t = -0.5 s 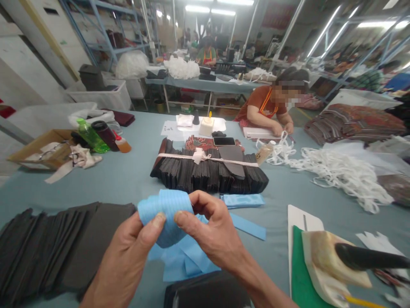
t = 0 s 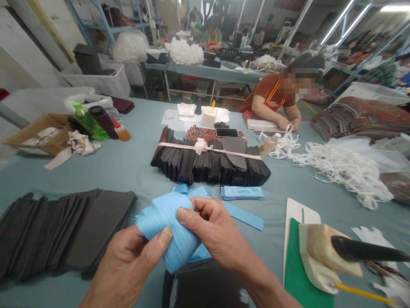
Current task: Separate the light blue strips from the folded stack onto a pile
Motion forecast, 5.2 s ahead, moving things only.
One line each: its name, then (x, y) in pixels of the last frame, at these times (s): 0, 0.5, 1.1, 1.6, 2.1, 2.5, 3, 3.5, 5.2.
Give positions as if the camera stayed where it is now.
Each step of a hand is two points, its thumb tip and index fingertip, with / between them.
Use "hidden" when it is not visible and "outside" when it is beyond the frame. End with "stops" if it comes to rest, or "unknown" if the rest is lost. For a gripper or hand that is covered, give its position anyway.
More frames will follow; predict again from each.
stack of light blue strips: (169, 228) (171, 231) (167, 233) (151, 223) (144, 239) (138, 223) (168, 230) (173, 240) (157, 233)
light blue strip: hidden hidden hidden hidden (192, 208) (211, 193) hidden hidden hidden
left hand: (177, 230)/(183, 224) (174, 237)/(181, 229) unknown
right hand: (171, 209)/(185, 226) (169, 216)/(186, 232) (167, 223)/(184, 236) (174, 218)/(179, 236) (199, 196)/(198, 205) (209, 186)/(214, 198) (168, 212)/(182, 228) (177, 209)/(187, 234) (195, 198)/(198, 208)

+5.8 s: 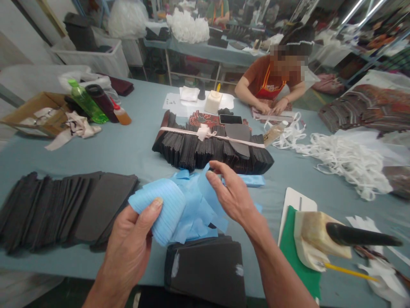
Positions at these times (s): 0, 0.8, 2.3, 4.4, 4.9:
stack of light blue strips: (160, 205) (174, 213) (180, 214) (159, 205) (158, 198)
left hand: (169, 197)/(168, 191) (178, 212)/(181, 211) (182, 213)/(185, 208) (153, 185)/(146, 195) (162, 186)/(159, 195)
right hand: (206, 172)/(205, 169) (177, 187)/(182, 204) (179, 188)/(191, 209) (223, 154)/(222, 161) (171, 180)/(172, 184)

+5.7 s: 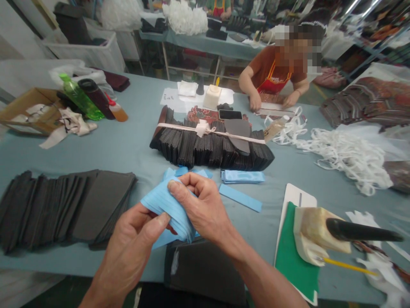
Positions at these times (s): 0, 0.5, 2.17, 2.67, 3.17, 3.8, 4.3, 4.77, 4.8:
stack of light blue strips: (168, 207) (168, 204) hidden (164, 198) (175, 216) (179, 213) (163, 206) (161, 215) (156, 213)
right hand: (163, 182)/(174, 197) (160, 178)/(174, 195) (198, 169)/(195, 164) (157, 195)/(171, 201) (170, 192)/(179, 206) (175, 187)/(183, 206) (173, 190)/(181, 212) (170, 189)/(180, 200) (174, 185)/(182, 196)

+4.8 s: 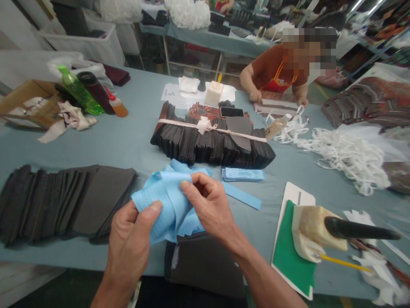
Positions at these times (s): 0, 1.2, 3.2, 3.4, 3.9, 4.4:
stack of light blue strips: (159, 208) (179, 205) (156, 200) (154, 200) (161, 190) (179, 203)
light blue strip: hidden hidden (173, 186) (193, 179) hidden hidden
right hand: (177, 180)/(184, 192) (170, 185)/(185, 200) (180, 180)/(185, 200) (196, 160)/(196, 173) (158, 188)/(169, 196) (177, 182)/(181, 202)

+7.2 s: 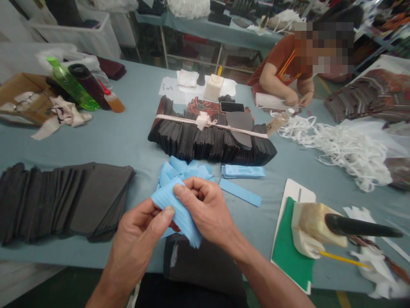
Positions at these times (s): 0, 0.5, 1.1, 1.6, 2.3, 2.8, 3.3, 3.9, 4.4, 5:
stack of light blue strips: (177, 207) (179, 214) (179, 217) (165, 211) (145, 214) (147, 207) (164, 204) (178, 212) (181, 213) (181, 213)
light blue strip: hidden hidden hidden hidden (190, 190) (191, 176) hidden hidden hidden hidden
left hand: (174, 204)/(179, 203) (176, 214)/(180, 225) (173, 215)/(179, 231) (170, 209)/(175, 213) (147, 193)/(139, 203) (140, 194)/(144, 202) (175, 204)/(174, 197) (172, 207)/(176, 220) (181, 215)/(184, 236) (179, 217)/(182, 234)
right hand: (167, 186)/(176, 202) (170, 188)/(175, 216) (172, 191)/(179, 222) (167, 196)/(175, 216) (195, 165)/(206, 185) (199, 153)/(202, 160) (160, 189)/(167, 200) (161, 193)/(179, 204) (175, 191)/(184, 214) (174, 193)/(182, 219)

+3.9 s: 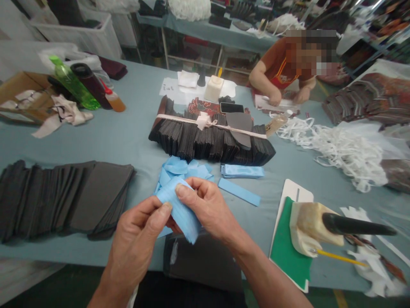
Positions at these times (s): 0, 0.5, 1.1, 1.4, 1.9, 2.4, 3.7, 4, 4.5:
stack of light blue strips: (179, 207) (183, 207) (183, 208) (182, 209) (173, 206) (170, 205) hidden (145, 201) (179, 196)
left hand: (173, 202)/(177, 215) (183, 209)/(185, 230) (180, 211)/(183, 228) (179, 211)/(183, 227) (169, 206)/(170, 222) (154, 206)/(160, 217) unknown
right hand: (164, 186)/(180, 199) (178, 184)/(185, 209) (177, 187)/(183, 213) (177, 186)/(184, 211) (173, 192)/(184, 214) (174, 189)/(179, 210) (204, 158)/(211, 174) (201, 152)/(201, 155) (161, 194)/(181, 208)

